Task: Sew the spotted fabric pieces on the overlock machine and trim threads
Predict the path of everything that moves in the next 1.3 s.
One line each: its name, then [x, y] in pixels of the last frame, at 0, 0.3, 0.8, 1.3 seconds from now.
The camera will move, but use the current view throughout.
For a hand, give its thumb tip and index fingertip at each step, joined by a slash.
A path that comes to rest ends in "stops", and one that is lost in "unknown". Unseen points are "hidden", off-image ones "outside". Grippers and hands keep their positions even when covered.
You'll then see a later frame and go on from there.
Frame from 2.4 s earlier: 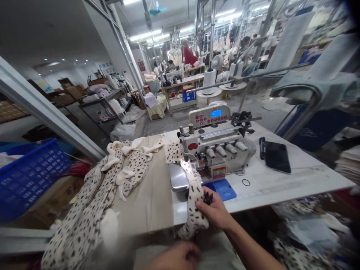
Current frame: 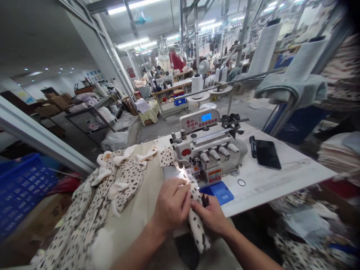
spotted cream fabric piece: [194, 197] [193, 194] [189, 192] [191, 189]
left hand: [187, 193]/[192, 186] [186, 193]/[192, 187] [183, 183]/[185, 176] [188, 194]/[191, 189]

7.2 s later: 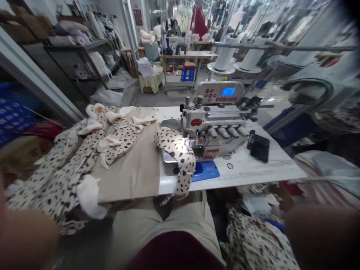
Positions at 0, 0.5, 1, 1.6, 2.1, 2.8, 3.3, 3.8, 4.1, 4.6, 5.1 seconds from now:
spotted cream fabric piece: [181, 154] [181, 154] [181, 155] [180, 152] [176, 151] [180, 161] [175, 150] [175, 150] [174, 149] [170, 147] [171, 144]
black thread snips: hidden hidden hidden [199, 181] [199, 174] [201, 173] [205, 172] stops

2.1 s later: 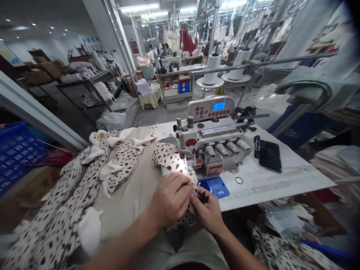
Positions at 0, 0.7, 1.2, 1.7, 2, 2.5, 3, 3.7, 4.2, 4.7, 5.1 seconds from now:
spotted cream fabric piece: [179, 166] [184, 177] [178, 165] [178, 165] [177, 165] [173, 163] [173, 160] [172, 158] [171, 156] [170, 154] [169, 153]
black thread snips: [202, 197] [205, 195] [208, 194] stops
left hand: [188, 192]/[194, 186] [186, 182]/[190, 175] [192, 195]/[195, 184] [195, 197]/[198, 187] [194, 197]/[197, 187] [193, 196]/[197, 187] [193, 197]/[196, 187] [192, 196]/[197, 187] [193, 197]/[196, 188] [191, 196]/[195, 187] [185, 183]/[190, 174]
right hand: [190, 193]/[189, 199] [191, 192]/[187, 194] [195, 189]/[191, 194] stops

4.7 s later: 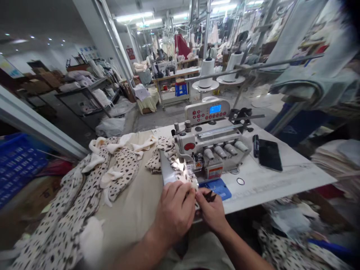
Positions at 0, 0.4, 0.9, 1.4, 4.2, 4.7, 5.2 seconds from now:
spotted cream fabric piece: [170, 157] [170, 156] [166, 155] [162, 161] outside hidden hidden
black thread snips: [209, 197] [209, 196] [207, 199] [199, 203] hidden hidden hidden
left hand: [193, 200]/[196, 191] [186, 187]/[190, 178] [172, 174]/[176, 172] [170, 183]/[164, 177] outside outside [122, 191]/[121, 192]
right hand: [195, 192]/[193, 198] [196, 192]/[192, 197] [193, 195]/[191, 200] [187, 199]/[184, 187] unknown

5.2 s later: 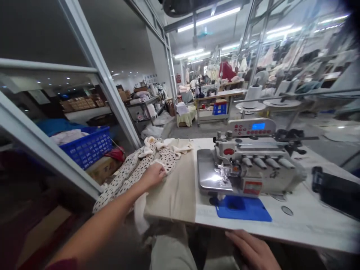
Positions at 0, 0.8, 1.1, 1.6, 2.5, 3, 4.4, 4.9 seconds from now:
black thread snips: hidden [215, 215] [215, 214] hidden hidden hidden [222, 192] [226, 192]
spotted cream fabric piece: [165, 160] [175, 163] [174, 160] stops
spotted cream fabric piece: hidden hidden hidden [167, 200] [162, 194] [177, 202] [207, 196] [211, 197]
left hand: [165, 174]/[164, 174] [172, 161]/[173, 161] [182, 155]/[186, 157] unknown
right hand: [242, 247]/[223, 231] [208, 211]/[205, 210] [208, 210]/[205, 208] [196, 218]/[192, 208] [209, 209]/[204, 201] [191, 219]/[184, 214] [208, 188]/[208, 193] [214, 186]/[209, 189]

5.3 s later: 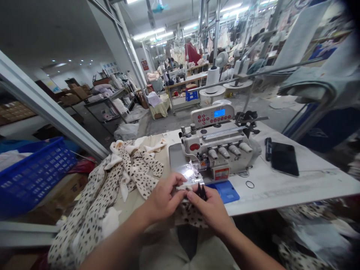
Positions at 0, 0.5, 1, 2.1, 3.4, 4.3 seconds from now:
black thread snips: [201, 192] [212, 194] [213, 194] hidden hidden [227, 197]
spotted cream fabric piece: [187, 204] [193, 201] [169, 187] [166, 191] [178, 184] [173, 195]
left hand: [183, 191]/[184, 181] [194, 184]/[192, 183] [196, 191]/[202, 184] [196, 192]/[200, 183] [185, 178]/[184, 169] [202, 190]/[205, 193]
right hand: [188, 192]/[188, 197] [199, 188]/[199, 195] [205, 187]/[203, 196] [210, 181]/[215, 189] [217, 193]/[215, 195] [217, 191]/[218, 197]

